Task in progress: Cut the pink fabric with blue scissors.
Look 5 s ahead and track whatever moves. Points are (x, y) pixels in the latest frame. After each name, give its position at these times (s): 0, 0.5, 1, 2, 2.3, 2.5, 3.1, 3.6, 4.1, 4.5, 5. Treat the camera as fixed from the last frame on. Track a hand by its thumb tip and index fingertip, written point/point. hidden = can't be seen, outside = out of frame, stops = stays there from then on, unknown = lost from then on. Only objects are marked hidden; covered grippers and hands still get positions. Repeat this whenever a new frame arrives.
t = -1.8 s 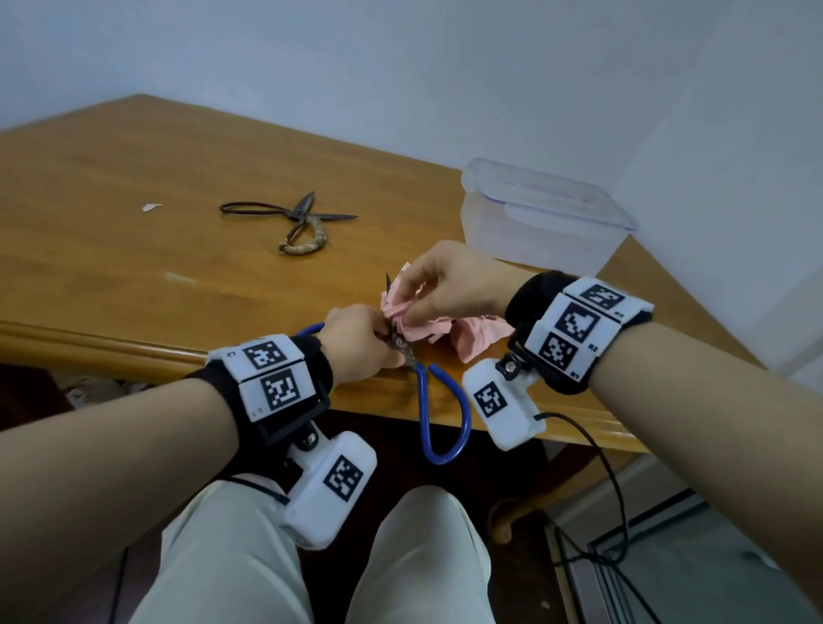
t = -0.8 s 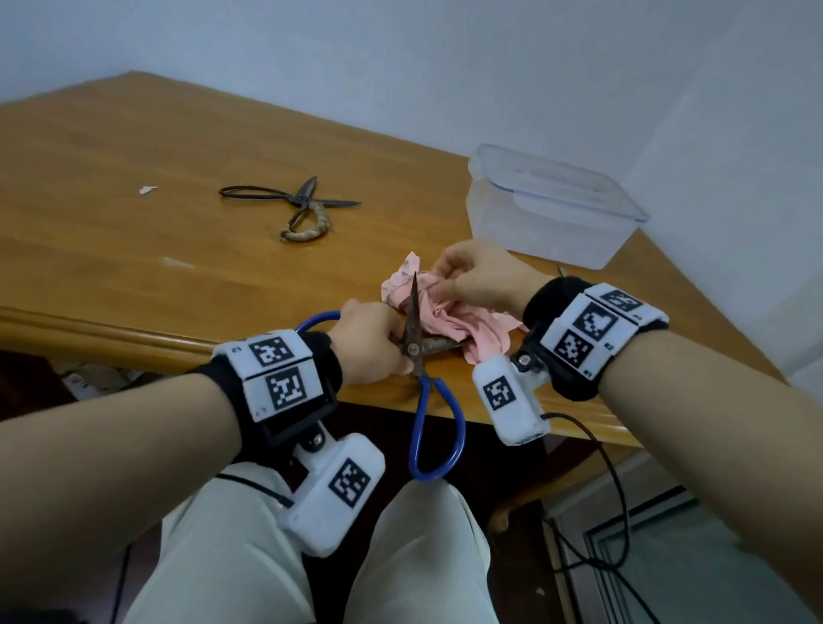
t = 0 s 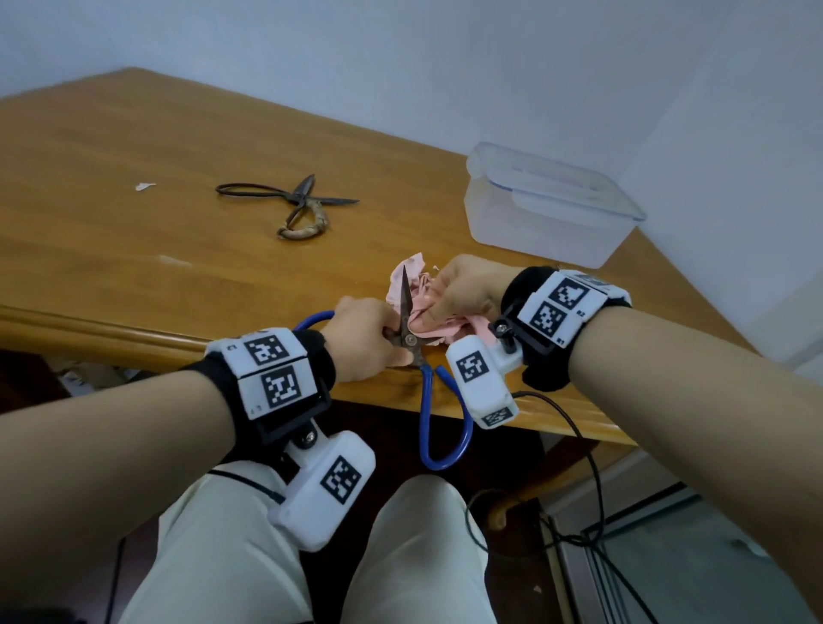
blue-handled scissors: (411, 344) (411, 340) (412, 342) (413, 345) (413, 345) (412, 343) (411, 340) (413, 335) (428, 366) (419, 351) (416, 346)
pink fabric: (433, 315) (434, 311) (433, 310) (431, 303) (432, 306) (429, 295) (425, 297) (477, 283) (465, 352) (471, 354) (471, 350)
right hand: (408, 337)/(420, 320) (408, 330)/(416, 317) (404, 326)/(414, 310) (398, 309)/(413, 301) (399, 314)/(414, 306) (398, 289)/(414, 285) (393, 280)/(412, 281) (476, 239)/(468, 237) (403, 344)/(399, 335) (431, 347)/(427, 345) (427, 331)/(429, 331)

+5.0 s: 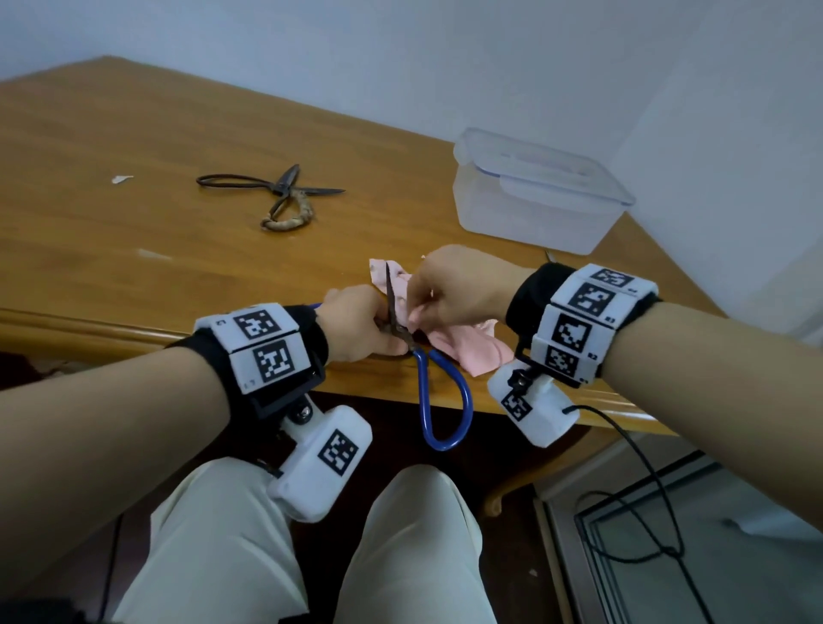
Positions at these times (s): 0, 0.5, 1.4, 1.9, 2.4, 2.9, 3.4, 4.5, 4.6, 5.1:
blue-handled scissors: (404, 336) (412, 351) (376, 275) (378, 278) (387, 275) (372, 278) (377, 279) (379, 282) (386, 276) (393, 257)
pink fabric: (459, 338) (458, 348) (459, 293) (440, 287) (447, 280) (456, 281) (440, 287) (442, 289) (443, 288) (445, 268)
left hand: (412, 339)/(392, 336) (412, 339)/(395, 334) (400, 302)/(364, 284) (405, 299)/(369, 287) (405, 295)/(378, 284) (395, 295)/(363, 289) (394, 303)/(370, 293) (393, 303)/(372, 289) (400, 296)/(368, 267) (457, 275)/(356, 248)
right hand: (413, 320)/(416, 320) (397, 327)/(391, 323) (447, 252)/(448, 244) (412, 265)/(407, 258) (432, 256)/(427, 249) (463, 247)/(456, 245) (423, 253)/(418, 254) (425, 252)/(425, 250) (431, 245)/(431, 246) (438, 226)/(437, 228)

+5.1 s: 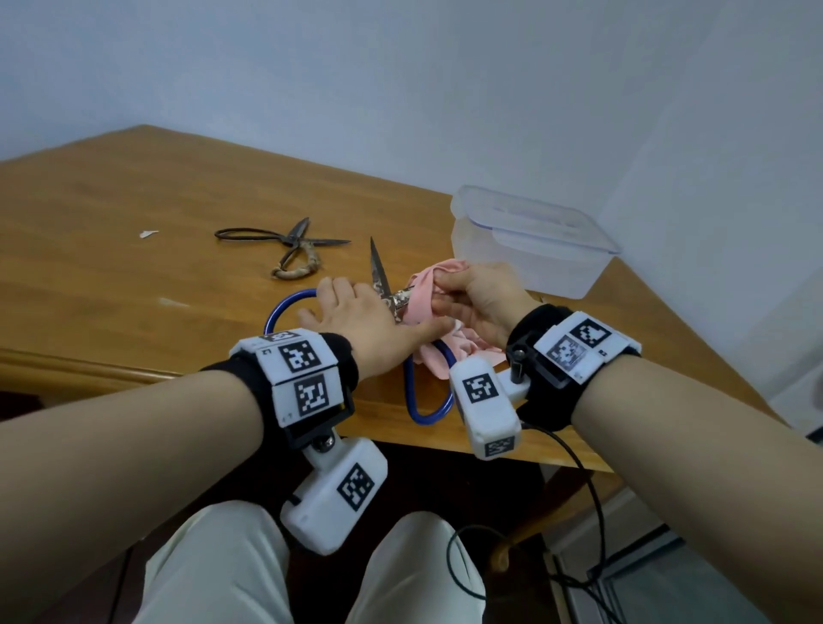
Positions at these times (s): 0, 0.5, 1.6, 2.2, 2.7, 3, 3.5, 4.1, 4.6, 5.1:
blue-handled scissors: (392, 305) (349, 287) (368, 272) (369, 291) (387, 344) (385, 345) (381, 348) (386, 351) (382, 347) (376, 343)
pink fabric: (440, 315) (446, 317) (428, 335) (443, 340) (459, 317) (442, 342) (443, 353) (449, 361) (443, 353) (411, 342)
left hand: (451, 322)/(358, 297) (400, 294)/(322, 298) (386, 289)/(407, 274) (372, 293)/(370, 317) (393, 345)/(393, 372) stops
right hand: (434, 277)/(432, 279) (457, 258)/(458, 256) (412, 305)/(404, 257) (433, 306)/(437, 288) (470, 259)/(450, 240) (393, 316)/(383, 318) (378, 336)/(363, 334) (382, 331)/(373, 332) (395, 324)/(394, 332) (345, 319)/(342, 310)

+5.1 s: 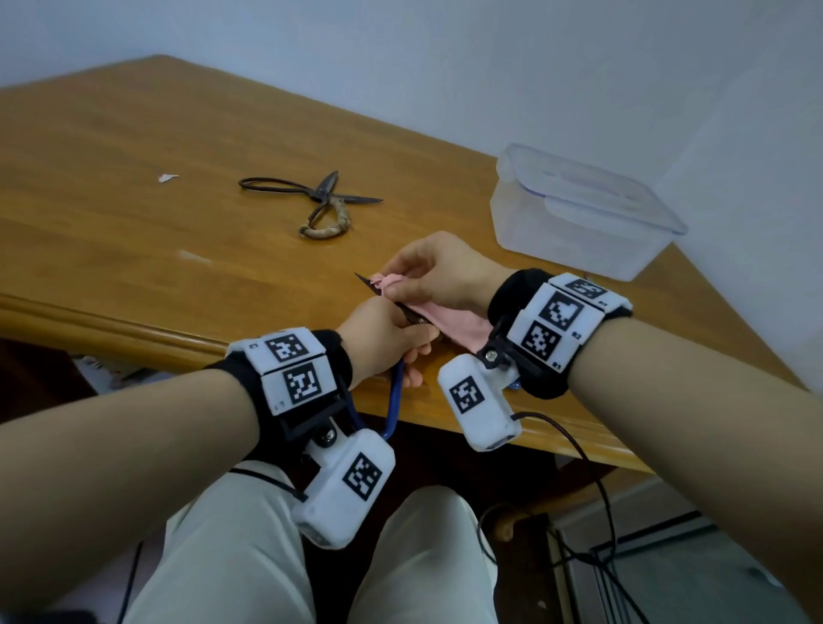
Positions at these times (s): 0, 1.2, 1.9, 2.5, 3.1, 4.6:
pink fabric: (450, 319) (479, 301) (482, 317) (513, 290) (483, 323) (464, 311)
right hand: (382, 290)/(377, 278) (443, 241)/(439, 245) (494, 284)/(487, 271) (528, 215)/(555, 210) (424, 289)/(426, 300) (431, 286)/(434, 285)

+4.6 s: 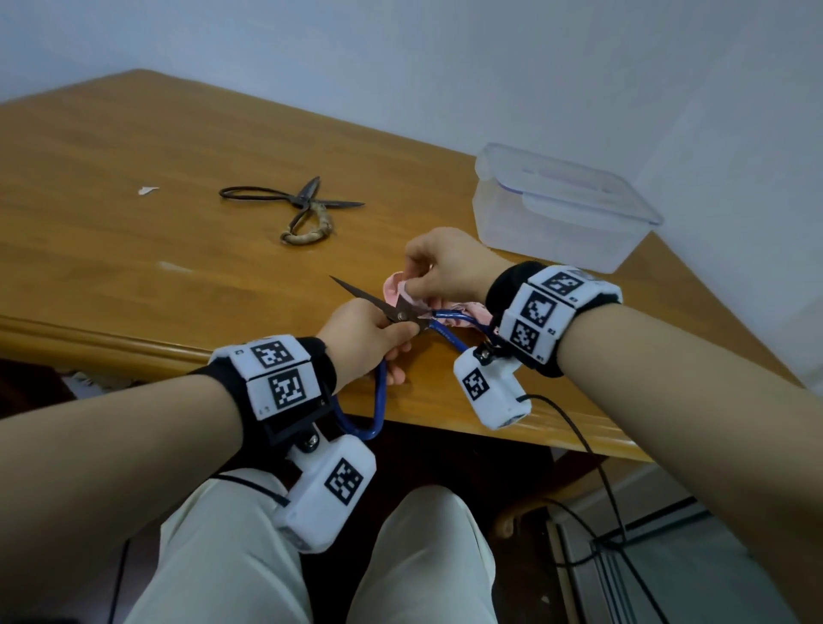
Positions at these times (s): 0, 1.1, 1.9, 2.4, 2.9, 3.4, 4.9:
pink fabric: (445, 309) (443, 316) (455, 319) (441, 320) (430, 309) (405, 289) (437, 326)
right hand: (411, 285)/(413, 285) (380, 295)/(380, 293) (396, 299)/(392, 299) (374, 287)/(375, 286) (362, 283)/(367, 283) (368, 242)/(379, 251) (382, 294)/(374, 285)

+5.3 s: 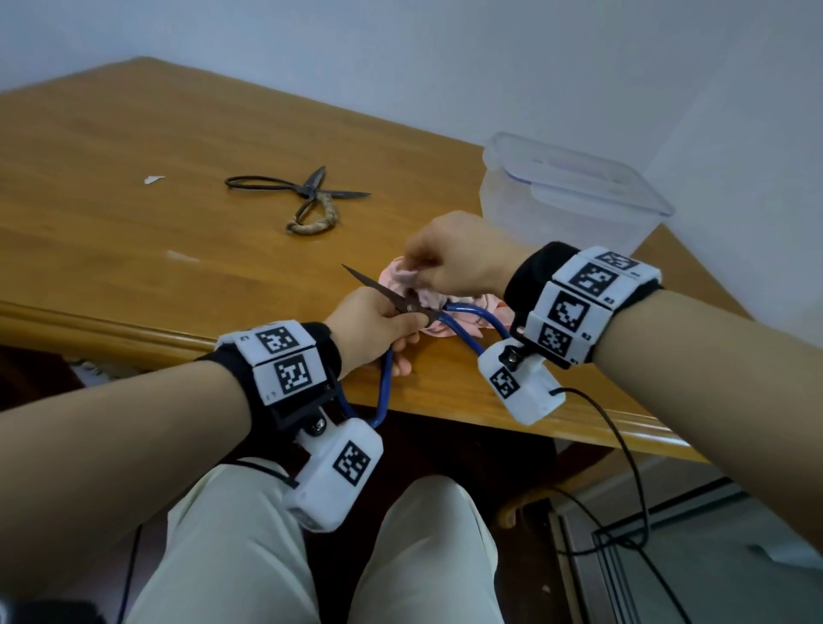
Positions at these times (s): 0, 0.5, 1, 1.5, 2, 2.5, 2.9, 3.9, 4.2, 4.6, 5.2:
left hand: (425, 316)/(418, 338) (425, 316)/(418, 336) (426, 317)/(418, 338) (421, 333)/(414, 338) stops
right hand: (404, 273)/(403, 278) (408, 302)/(401, 306) (423, 304)/(426, 306) (424, 312)/(425, 308) (412, 297)/(411, 291) (417, 280)/(413, 284) (416, 288)/(412, 289) (420, 262)/(419, 261) (419, 273)/(415, 275) (428, 278)/(402, 280) (413, 281)/(401, 286)

